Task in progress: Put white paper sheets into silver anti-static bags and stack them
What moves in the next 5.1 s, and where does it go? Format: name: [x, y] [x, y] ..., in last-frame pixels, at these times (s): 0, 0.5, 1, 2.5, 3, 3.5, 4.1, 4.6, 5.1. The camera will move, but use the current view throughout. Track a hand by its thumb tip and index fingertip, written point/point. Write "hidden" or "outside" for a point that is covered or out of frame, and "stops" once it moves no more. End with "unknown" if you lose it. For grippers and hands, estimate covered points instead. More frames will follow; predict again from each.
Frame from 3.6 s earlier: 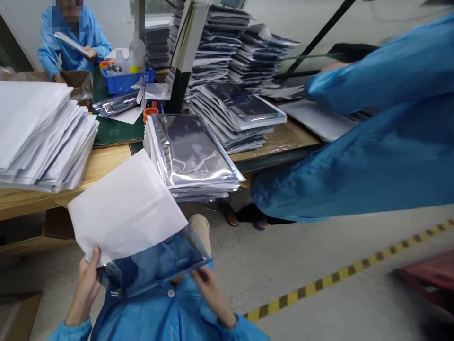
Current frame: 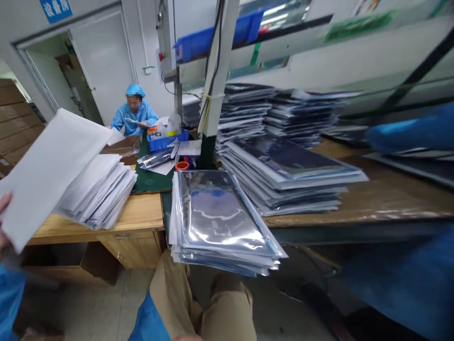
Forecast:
white paper sleeve: hidden [78, 171] [131, 144] stops
silver anti-static bag: [216, 208] [216, 208] [216, 208] hidden hidden [256, 282] [232, 230] [220, 247] [145, 334]
white paper sleeve: hidden hidden hidden [223, 199] [206, 175] [209, 177] [201, 182] [185, 194] hidden

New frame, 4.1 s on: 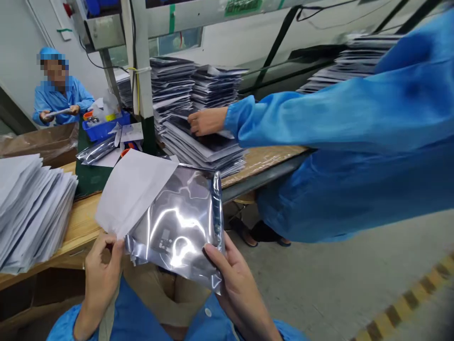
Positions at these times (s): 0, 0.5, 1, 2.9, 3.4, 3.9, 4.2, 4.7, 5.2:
silver anti-static bag: [179, 223] [172, 241] outside hidden hidden hidden hidden hidden hidden
white paper sleeve: [133, 192] [117, 214] hidden hidden outside [14, 160] stops
silver anti-static bag: [154, 218] [154, 218] [154, 218] [154, 218] [154, 218] [154, 218] [156, 207] [157, 198] [162, 204]
left hand: [120, 240]/[121, 248] [79, 275]/[95, 265] unknown
right hand: [205, 243]/[203, 221] [173, 285]/[185, 249] [169, 296]/[158, 295] unknown

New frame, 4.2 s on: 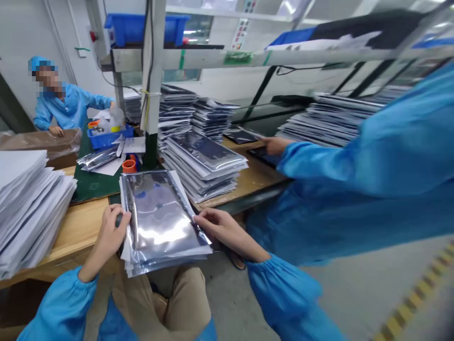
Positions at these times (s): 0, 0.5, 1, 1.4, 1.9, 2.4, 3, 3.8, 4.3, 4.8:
silver anti-static bag: [160, 216] [161, 207] [164, 212] [190, 214] [189, 243] [189, 271] [180, 227] [179, 228] [182, 233] [178, 250]
white paper sleeve: hidden hidden hidden [118, 188] [163, 168] [154, 180] [133, 191] [131, 200] [134, 199] [128, 218]
left hand: [128, 213]/[127, 219] [146, 204]/[133, 190] unknown
right hand: [192, 216]/[198, 222] [195, 206]/[195, 206] [206, 217]/[193, 205] [241, 226]/[223, 209] unknown

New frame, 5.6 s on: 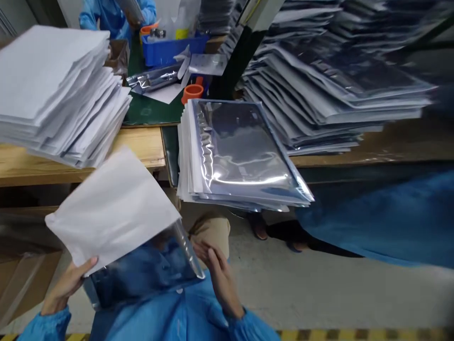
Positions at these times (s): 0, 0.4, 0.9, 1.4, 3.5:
silver anti-static bag: [145, 268] [153, 264] [162, 270] hidden hidden
white paper sleeve: [113, 210] [151, 217] [166, 231] [165, 255] [6, 29]
left hand: [101, 253]/[99, 244] [127, 238]/[125, 230] [141, 236]/[140, 237] [134, 268]/[132, 265] [192, 141]/[186, 152]
right hand: [205, 250]/[195, 246] [196, 229]/[192, 227] [211, 250]/[206, 246] [209, 279]/[205, 276] [346, 170]/[325, 175]

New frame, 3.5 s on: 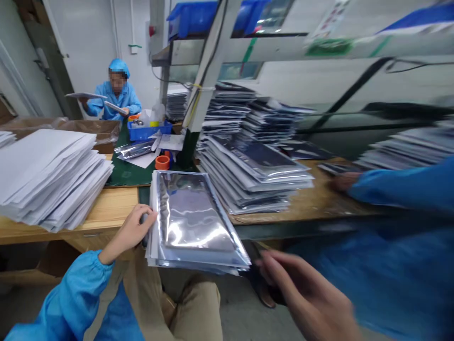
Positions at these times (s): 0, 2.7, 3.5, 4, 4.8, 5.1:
silver anti-static bag: [195, 216] [226, 289] [216, 249] [213, 250] [188, 298] outside
white paper sleeve: hidden [187, 189] [175, 198] [160, 204] [133, 226] [108, 275]
left hand: [154, 214]/[151, 221] [154, 228]/[173, 205] [147, 253]/[148, 260] [139, 274]/[144, 281] [90, 288]/[93, 279] [77, 307]/[75, 303]
right hand: [256, 250]/[252, 250] outside/[251, 293] [221, 296]/[225, 274] [181, 297]/[199, 279] outside [189, 329]/[177, 318]

